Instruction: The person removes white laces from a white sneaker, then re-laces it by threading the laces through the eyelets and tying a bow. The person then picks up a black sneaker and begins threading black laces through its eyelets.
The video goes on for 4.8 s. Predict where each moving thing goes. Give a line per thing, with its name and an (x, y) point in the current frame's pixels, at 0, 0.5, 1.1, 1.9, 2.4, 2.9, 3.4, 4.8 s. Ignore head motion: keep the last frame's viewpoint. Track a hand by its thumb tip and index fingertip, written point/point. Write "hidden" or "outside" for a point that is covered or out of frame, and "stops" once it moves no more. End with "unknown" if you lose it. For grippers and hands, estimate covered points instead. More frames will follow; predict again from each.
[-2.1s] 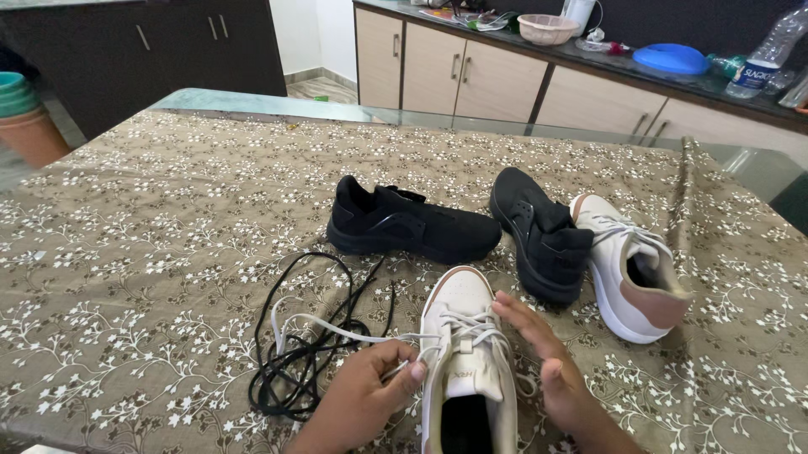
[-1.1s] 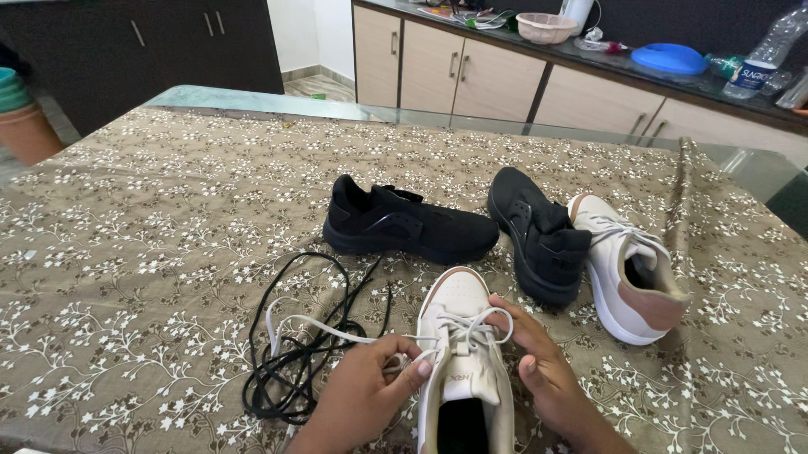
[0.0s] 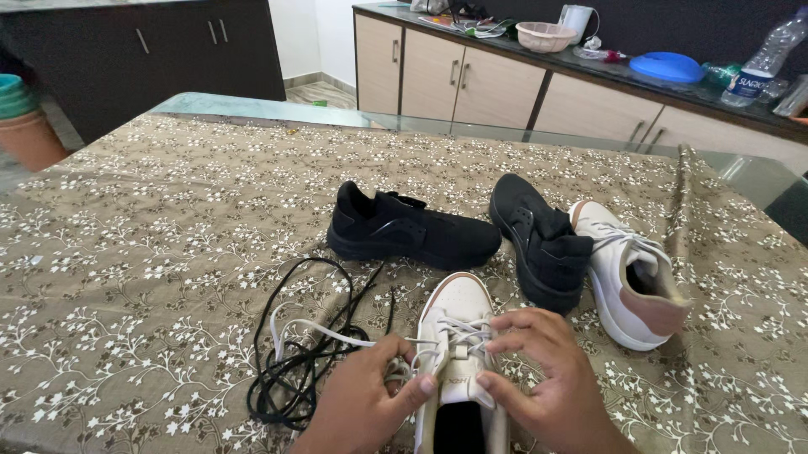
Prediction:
white shoelace: (429, 343) (443, 337) (428, 344) (416, 344) (399, 343) (398, 347) (440, 336) (452, 324)
left hand: (432, 382)/(409, 366) (431, 364)/(424, 357) (421, 359)/(418, 380) (400, 350)/(400, 384) (322, 331)/(310, 316) (292, 306)/(287, 304) (415, 369)/(409, 353) (444, 332)/(446, 301)
right hand: (484, 380)/(495, 352) (469, 397)/(476, 371) (490, 392)/(482, 363) (486, 410)/(482, 349) (540, 342)/(509, 335) (536, 339)/(511, 350) (510, 357)/(513, 326) (469, 329)/(473, 325)

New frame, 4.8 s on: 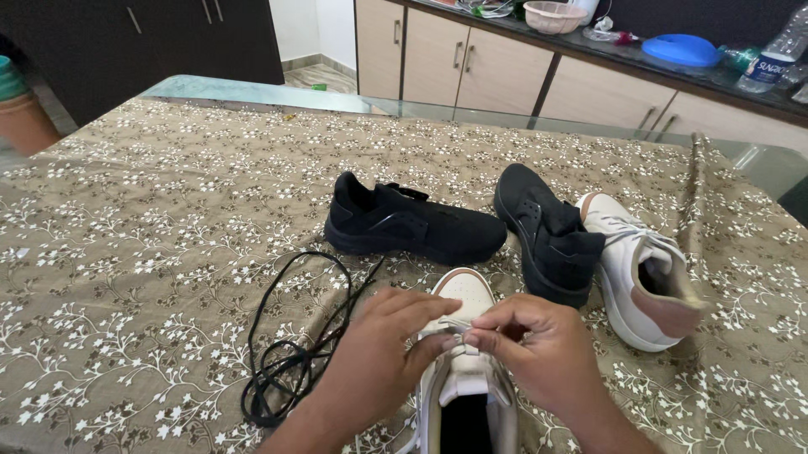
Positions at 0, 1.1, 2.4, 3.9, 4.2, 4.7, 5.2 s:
white shoelace: (457, 333) (479, 338) (465, 340) (478, 337) (477, 339) stops
left hand: (448, 343)/(451, 310) (445, 349)/(452, 343) (438, 352)/(442, 340) (460, 348)/(451, 342) (458, 346)/(453, 346) (464, 421)/(453, 363) (478, 424)/(460, 364)
right hand: (474, 337)/(478, 332) (486, 413)/(499, 389) (481, 414)/(499, 389) (471, 392)/(494, 386) (467, 393)/(490, 389) (471, 404)/(494, 373) (500, 352)/(493, 350)

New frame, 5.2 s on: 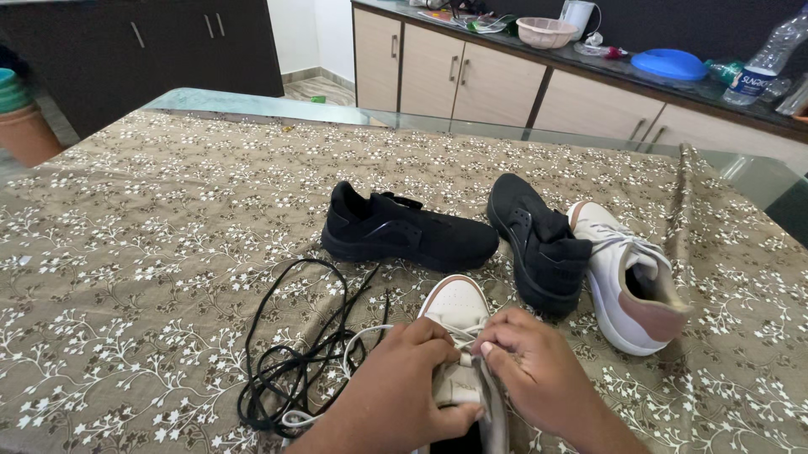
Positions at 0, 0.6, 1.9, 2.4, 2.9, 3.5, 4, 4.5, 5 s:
white sneaker with tan trim: (460, 376) (458, 376) (462, 376) (465, 375) (473, 380) (478, 385) (482, 394) (476, 399) (477, 392)
white shoelace: (462, 340) (459, 338) (467, 337) (498, 322) (488, 342) (491, 349) (504, 353) (520, 356) (500, 360)
left hand: (467, 420)/(451, 364) (464, 407)/(449, 363) (464, 412)/(450, 352) (480, 396)/(468, 358) (481, 348)/(491, 321) (488, 368)/(492, 360) (485, 372)/(510, 346) (488, 378)/(535, 343) (489, 376)/(520, 318)
right hand: (489, 352)/(483, 350) (475, 350)/(480, 345) (486, 328)/(482, 340) (565, 315)/(553, 318) (498, 363)/(502, 351) (521, 373)/(510, 346) (521, 368)/(513, 350) (518, 372)/(509, 347) (517, 374)/(500, 368)

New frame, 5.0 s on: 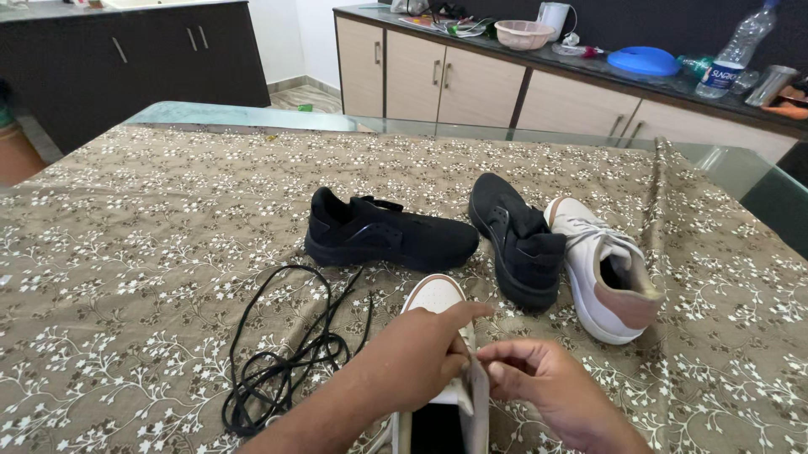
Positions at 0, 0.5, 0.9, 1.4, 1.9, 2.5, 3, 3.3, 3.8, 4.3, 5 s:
white sneaker with tan trim: (452, 386) (438, 376) (431, 371) (438, 377) (436, 374) (431, 377) (433, 374) (434, 376) (432, 377) (436, 378) (438, 377)
white shoelace: (472, 353) (458, 354) (463, 354) (462, 354) (478, 362) (432, 339) (432, 339) (432, 339) (432, 339) (432, 339) (437, 344)
left hand: (460, 369)/(489, 311) (444, 414)/(431, 315) (407, 403)/(397, 325) (416, 412)/(389, 322) (414, 406)/(395, 333) (418, 420)/(413, 346) (400, 383)/(402, 352) (416, 412)/(400, 352) (408, 402)/(409, 332) (389, 418)/(406, 356) (373, 348)/(374, 366)
right hand: (492, 367)/(477, 361) (494, 354)/(493, 358) (594, 318)/(583, 318) (509, 357)/(511, 361) (649, 321)/(626, 330) (446, 422)/(453, 364) (459, 384)/(458, 348) (463, 393)/(465, 367) (437, 392)/(456, 374) (476, 376)/(477, 363) (506, 351)/(492, 360)

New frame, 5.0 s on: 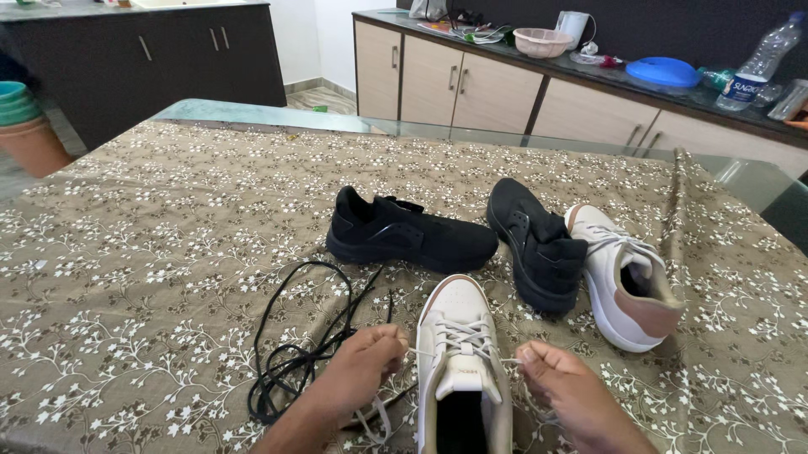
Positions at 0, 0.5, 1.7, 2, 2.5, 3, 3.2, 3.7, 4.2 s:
left hand: (400, 343)/(400, 361) (393, 340)/(377, 365) (319, 299)/(304, 330) (246, 280)/(245, 304) (216, 299)/(216, 297) (269, 322)/(267, 320) (298, 324)/(296, 321) (442, 397)/(429, 363) (447, 384)/(431, 378)
right hand: (529, 353)/(514, 362) (538, 367)/(548, 399) (623, 359)/(631, 381) (732, 364)/(723, 389) (764, 365)/(756, 383) (728, 387)/(741, 395) (675, 390)/(688, 379) (540, 384)/(525, 387) (528, 360)/(522, 359)

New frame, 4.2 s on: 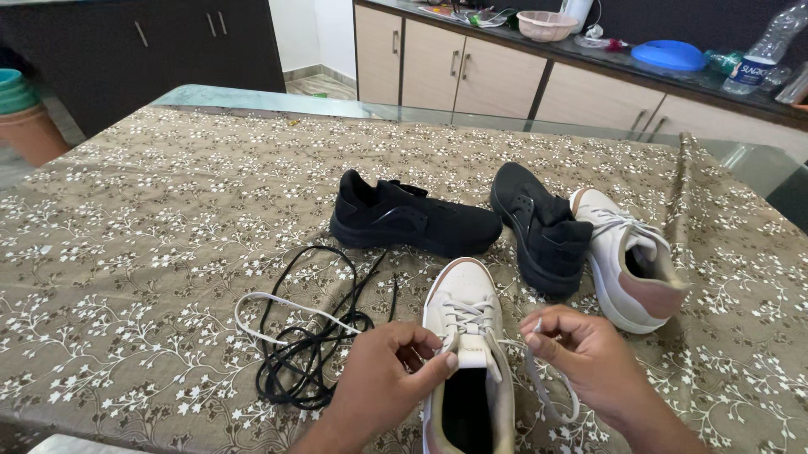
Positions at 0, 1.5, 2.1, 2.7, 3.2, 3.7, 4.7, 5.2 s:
white shoelace: (470, 322) (463, 315) (464, 317) (460, 320) (463, 330) (461, 329) (453, 333) (453, 332)
left hand: (453, 360)/(437, 355) (437, 350)/(437, 338) (437, 347)/(437, 341) (429, 338)/(426, 338) (362, 292)/(376, 300) (378, 311)/(385, 314) (296, 305)/(313, 317) (388, 354)/(379, 360)
right hand: (532, 338)/(527, 338) (454, 351)/(457, 348) (445, 354)/(457, 350) (462, 349)/(486, 345) (556, 307)/(553, 337) (525, 334)/(528, 337) (489, 345)/(495, 343) (485, 350)/(491, 338)

